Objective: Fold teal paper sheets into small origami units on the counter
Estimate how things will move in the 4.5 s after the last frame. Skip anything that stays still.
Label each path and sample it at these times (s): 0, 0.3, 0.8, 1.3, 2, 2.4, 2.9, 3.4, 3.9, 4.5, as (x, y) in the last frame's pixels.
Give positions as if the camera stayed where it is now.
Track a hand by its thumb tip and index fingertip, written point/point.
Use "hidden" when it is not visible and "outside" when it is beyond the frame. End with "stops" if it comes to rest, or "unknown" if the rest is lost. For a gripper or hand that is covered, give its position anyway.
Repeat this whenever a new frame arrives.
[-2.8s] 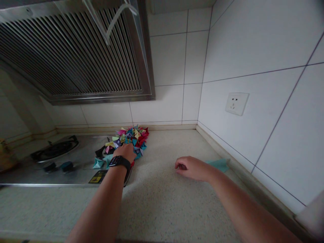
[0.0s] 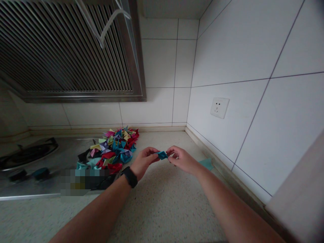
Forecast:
right hand: (168, 158)/(167, 154) (170, 157)/(168, 154) (171, 156)/(168, 154) (169, 156)/(168, 154) (170, 153)/(169, 153) stops

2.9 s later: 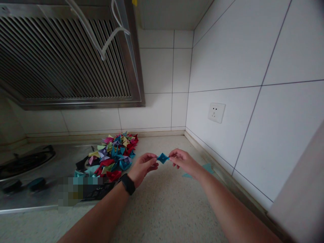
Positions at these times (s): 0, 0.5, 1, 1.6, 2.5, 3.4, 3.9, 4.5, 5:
teal folded paper origami unit: (163, 159) (163, 158) (163, 158) (163, 158) (162, 162) (165, 163) (191, 150) (192, 152) (194, 152)
left hand: (156, 159)/(156, 157) (156, 159)/(156, 156) (158, 163)/(157, 157) (157, 162)/(157, 156) (156, 161)/(157, 158) (159, 162)/(159, 161) (160, 169)/(162, 170) (161, 171)/(162, 172) (161, 172)/(162, 174)
right hand: (171, 158)/(170, 157) (171, 157)/(170, 157) (170, 157)/(170, 156) (170, 157)/(171, 157) (171, 163)/(171, 163) (175, 161)/(174, 161) (197, 152)/(198, 154) (198, 152)/(201, 154) (200, 153)/(203, 154)

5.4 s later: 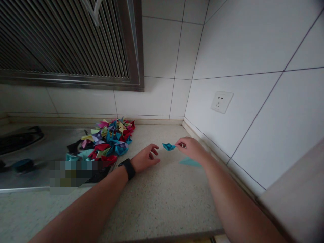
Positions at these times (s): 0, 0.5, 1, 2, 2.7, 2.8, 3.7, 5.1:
teal folded paper origami unit: (169, 146) (155, 155) (157, 153) (160, 153) (161, 153) (161, 154) (163, 155) (161, 152)
left hand: (160, 161)/(159, 150) (161, 164)/(161, 151) (160, 161)/(160, 148) (160, 154)/(161, 153) (161, 156)/(161, 154) (161, 156)/(161, 154) (163, 155)/(163, 156) (161, 151)/(159, 150)
right hand: (178, 145)/(177, 146) (166, 153)/(164, 153) (168, 152)/(166, 152) (162, 156)/(162, 155) (164, 155)/(165, 156) (164, 156)/(165, 156) (165, 156)/(166, 158) (163, 153)/(163, 154)

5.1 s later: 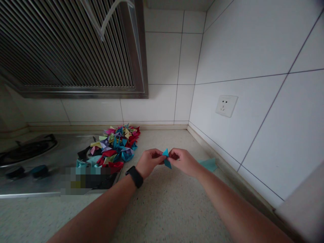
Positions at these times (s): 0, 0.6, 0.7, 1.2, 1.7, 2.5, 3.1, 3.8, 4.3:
teal folded paper origami unit: (167, 158) (167, 156) (166, 156) (164, 159) (166, 164) (165, 172) stops
left hand: (166, 157)/(164, 156) (167, 157)/(165, 157) (167, 156)/(165, 156) (166, 159)/(163, 160) (165, 164)/(166, 163) (162, 173)/(162, 171) (161, 169)/(162, 168) (162, 168)/(162, 169) (164, 169)/(162, 170)
right hand: (169, 160)/(169, 160) (169, 158)/(170, 159) (169, 157)/(169, 159) (168, 161)/(167, 163) (169, 164)/(170, 167) (170, 173)/(169, 172) (171, 170)/(171, 170) (169, 169)/(167, 169) (170, 172)/(169, 169)

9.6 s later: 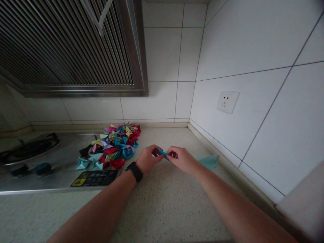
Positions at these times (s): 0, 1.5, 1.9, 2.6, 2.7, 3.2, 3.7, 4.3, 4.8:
left hand: (164, 157)/(163, 153) (167, 155)/(166, 158) (168, 157)/(167, 159) (166, 153)/(164, 155) (165, 153)/(164, 155) (166, 153)/(165, 156) (166, 152)/(164, 155) (166, 153)/(167, 157) (167, 155)/(167, 159)

